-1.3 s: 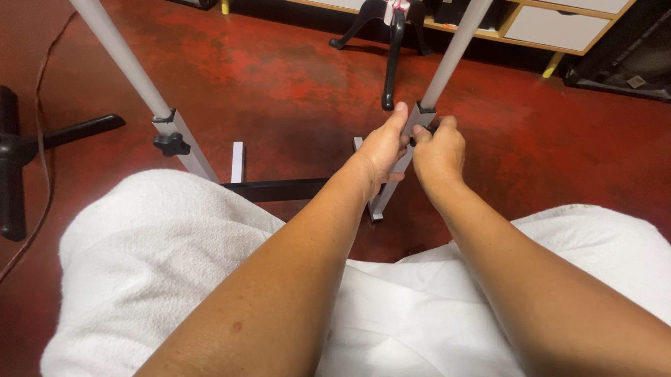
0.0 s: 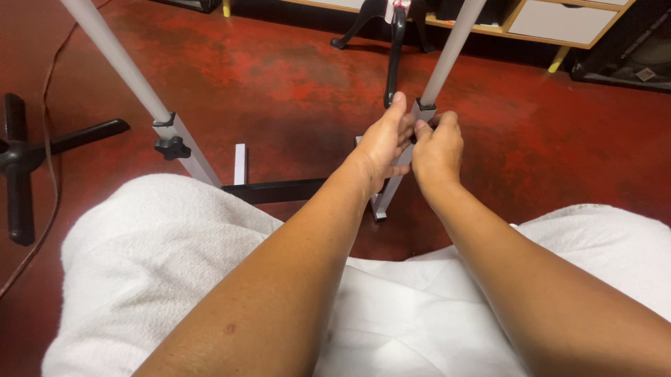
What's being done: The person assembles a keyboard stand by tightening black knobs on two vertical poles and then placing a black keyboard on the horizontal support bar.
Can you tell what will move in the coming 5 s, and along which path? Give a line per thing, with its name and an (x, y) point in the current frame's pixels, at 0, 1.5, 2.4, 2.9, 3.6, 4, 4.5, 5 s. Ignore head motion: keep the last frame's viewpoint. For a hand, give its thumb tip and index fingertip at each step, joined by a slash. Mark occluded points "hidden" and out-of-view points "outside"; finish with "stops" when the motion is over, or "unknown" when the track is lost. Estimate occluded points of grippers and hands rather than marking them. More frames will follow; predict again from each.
left hand: (399, 92)/(411, 117) (405, 104)/(414, 126) (412, 96)/(428, 123) (414, 99)/(427, 124) (421, 107)/(431, 140) (397, 107)/(414, 130) (241, 102)/(259, 104) (164, 123)/(169, 134)
right hand: (421, 121)/(432, 122) (416, 127)/(433, 121) (422, 121)/(436, 121) (435, 123)/(435, 130) (442, 124)/(432, 130) (408, 124)/(393, 129) (263, 119)/(252, 122) (172, 92)/(186, 108)

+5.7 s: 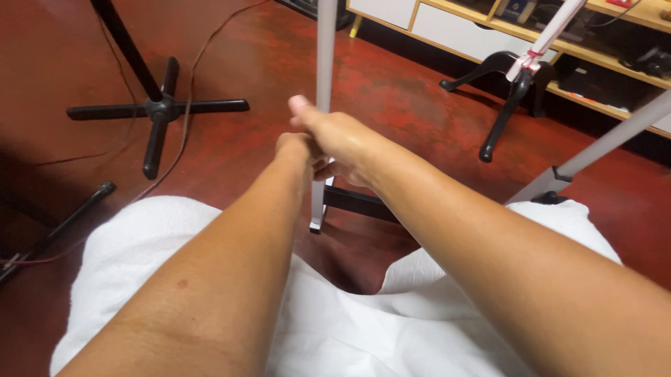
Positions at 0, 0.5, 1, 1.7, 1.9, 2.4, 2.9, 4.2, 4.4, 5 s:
left hand: (325, 146)/(322, 154) (328, 131)/(318, 151) (317, 134)/(316, 139) (306, 125)/(314, 131) (317, 133)/(314, 147) (298, 124)/(306, 129) (318, 145)/(312, 142) (316, 134)/(308, 142) (324, 132)/(326, 148) (304, 131)/(327, 149)
right hand: (302, 102)/(295, 126) (338, 98)/(322, 122) (299, 118)/(293, 128) (296, 113)/(293, 120) (296, 111)/(294, 124) (299, 110)/(301, 112) (299, 118)/(301, 117) (303, 123)/(305, 115) (301, 121)/(303, 116) (307, 112)/(304, 118)

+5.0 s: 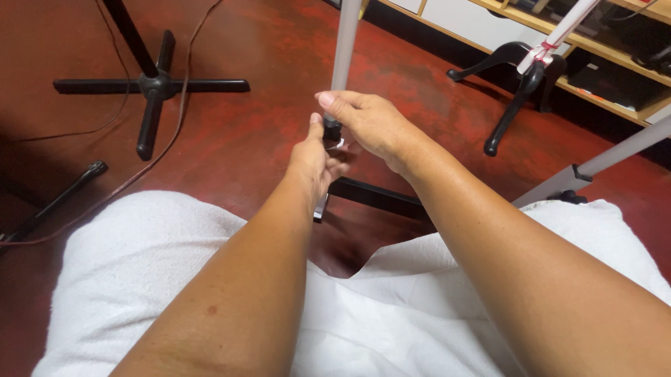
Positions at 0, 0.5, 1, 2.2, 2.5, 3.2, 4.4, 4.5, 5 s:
left hand: (315, 117)/(338, 138) (331, 125)/(326, 136) (334, 114)/(341, 136) (337, 121)/(322, 134) (327, 115)/(323, 128) (322, 112)/(325, 127) (331, 118)/(331, 131) (333, 114)/(330, 130) (312, 106)/(340, 120)
right hand: (324, 97)/(318, 103) (316, 103)/(315, 103) (325, 101)/(322, 116) (334, 96)/(325, 107) (336, 90)/(325, 103) (331, 93)/(322, 107) (323, 100)/(319, 118) (325, 100)/(319, 112) (327, 94)/(322, 103)

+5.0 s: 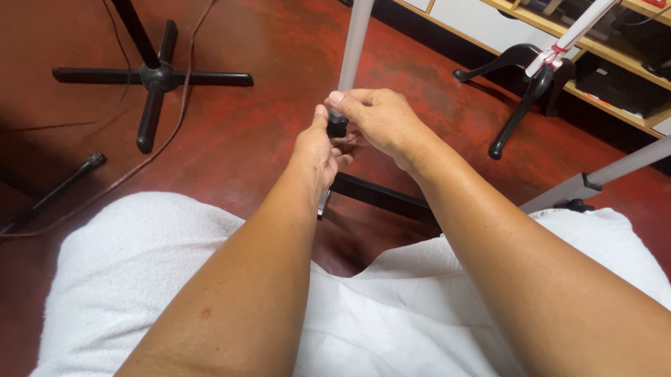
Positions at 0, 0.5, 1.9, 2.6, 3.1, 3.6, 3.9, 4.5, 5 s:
white metal stand with black top: (350, 61) (350, 61) outside outside outside outside hidden hidden outside
black star knob: (337, 126) (341, 129) (387, 221) stops
left hand: (317, 105)/(345, 119) (328, 114)/(337, 133) outside outside outside outside unknown
right hand: (335, 94)/(329, 102) (336, 82)/(348, 74) outside outside outside outside outside outside outside

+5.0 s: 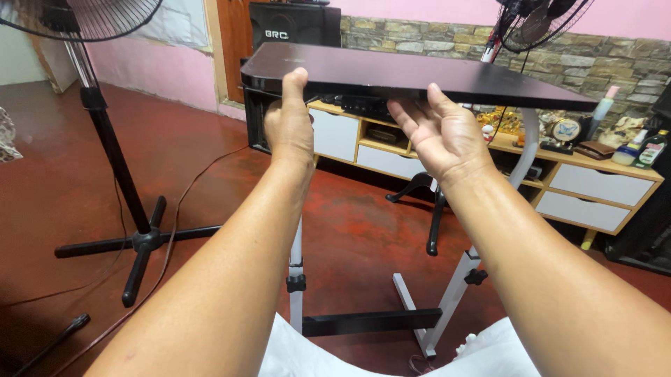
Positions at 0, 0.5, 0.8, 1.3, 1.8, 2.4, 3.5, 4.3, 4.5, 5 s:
white metal stand with black top: (294, 136) (290, 137) (296, 141) (295, 144) (295, 137) (279, 137) (263, 178) (263, 173) (262, 171) (262, 165)
left hand: (299, 70)/(310, 105) (293, 68)/(300, 82) (274, 106)/(309, 121) (295, 119)/(308, 133) (294, 109)/(307, 125) (274, 110)/(290, 125) (327, 182)/(318, 182) (287, 184)/(280, 193) (287, 182)/(280, 183) (287, 172)/(280, 177)
right hand: (434, 85)/(420, 84) (426, 83)/(414, 79) (375, 81)/(367, 83) (362, 88)/(353, 81) (374, 85)/(365, 77) (424, 79)/(420, 76) (479, 190)/(498, 186) (472, 197)/(466, 195) (475, 193)/(471, 191) (475, 187)/(472, 186)

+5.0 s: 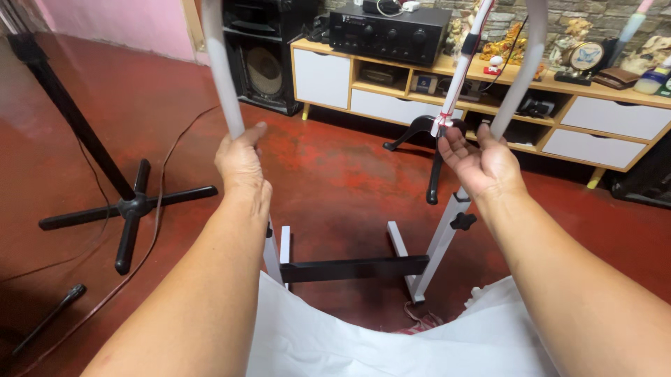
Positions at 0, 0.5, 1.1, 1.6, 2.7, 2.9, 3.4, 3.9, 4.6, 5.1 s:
white metal stand with black top: (232, 115) (245, 125) (245, 125) (248, 125) (265, 141) (267, 146) (271, 160) (272, 162) (273, 158) (273, 148)
left hand: (262, 123)/(254, 129) (272, 134)/(265, 144) (262, 138)/(266, 146) (267, 136)/(265, 141) (265, 156)/(273, 164) (254, 157)/(272, 163) (240, 157)/(276, 171) (254, 150)/(278, 161) (255, 138)/(283, 153) (250, 113)/(292, 138)
right hand: (484, 128)/(480, 127) (476, 139)/(467, 138) (467, 164)/(471, 163) (465, 164)/(472, 157) (366, 145)/(392, 128) (327, 151)/(350, 126) (271, 147)/(259, 161) (282, 149)/(268, 158) (294, 136)/(281, 153) (306, 118)/(298, 128)

